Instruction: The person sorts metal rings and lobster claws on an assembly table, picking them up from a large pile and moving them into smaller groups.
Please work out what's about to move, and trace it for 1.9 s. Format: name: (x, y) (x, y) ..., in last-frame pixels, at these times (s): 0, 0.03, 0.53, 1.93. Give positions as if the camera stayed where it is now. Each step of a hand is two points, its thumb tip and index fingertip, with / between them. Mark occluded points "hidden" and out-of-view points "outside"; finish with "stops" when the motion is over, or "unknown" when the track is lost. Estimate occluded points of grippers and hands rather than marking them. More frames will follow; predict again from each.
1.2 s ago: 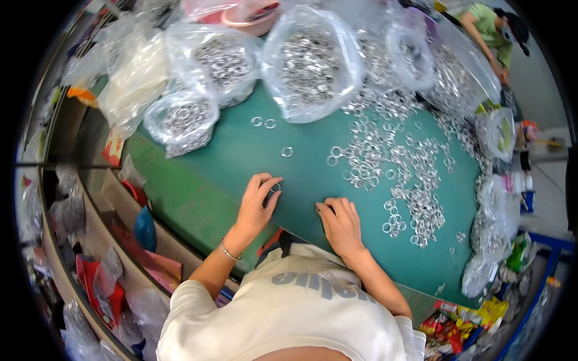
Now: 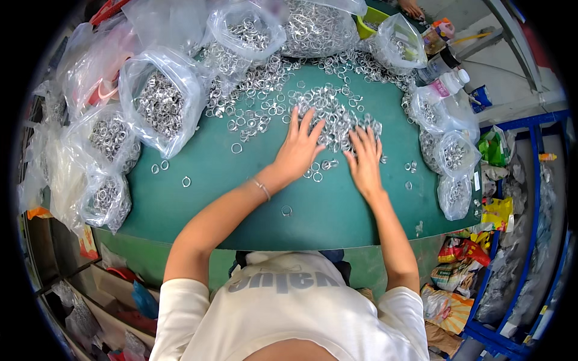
silver metal ring: (286, 211) (286, 211) hidden (311, 205)
left hand: (320, 149)/(321, 123) (324, 145)/(325, 119) (286, 197)/(292, 183) (309, 206)/(316, 197)
right hand: (348, 153)/(352, 133) (354, 148)/(355, 130) (350, 168)/(354, 152) (347, 197)/(349, 195)

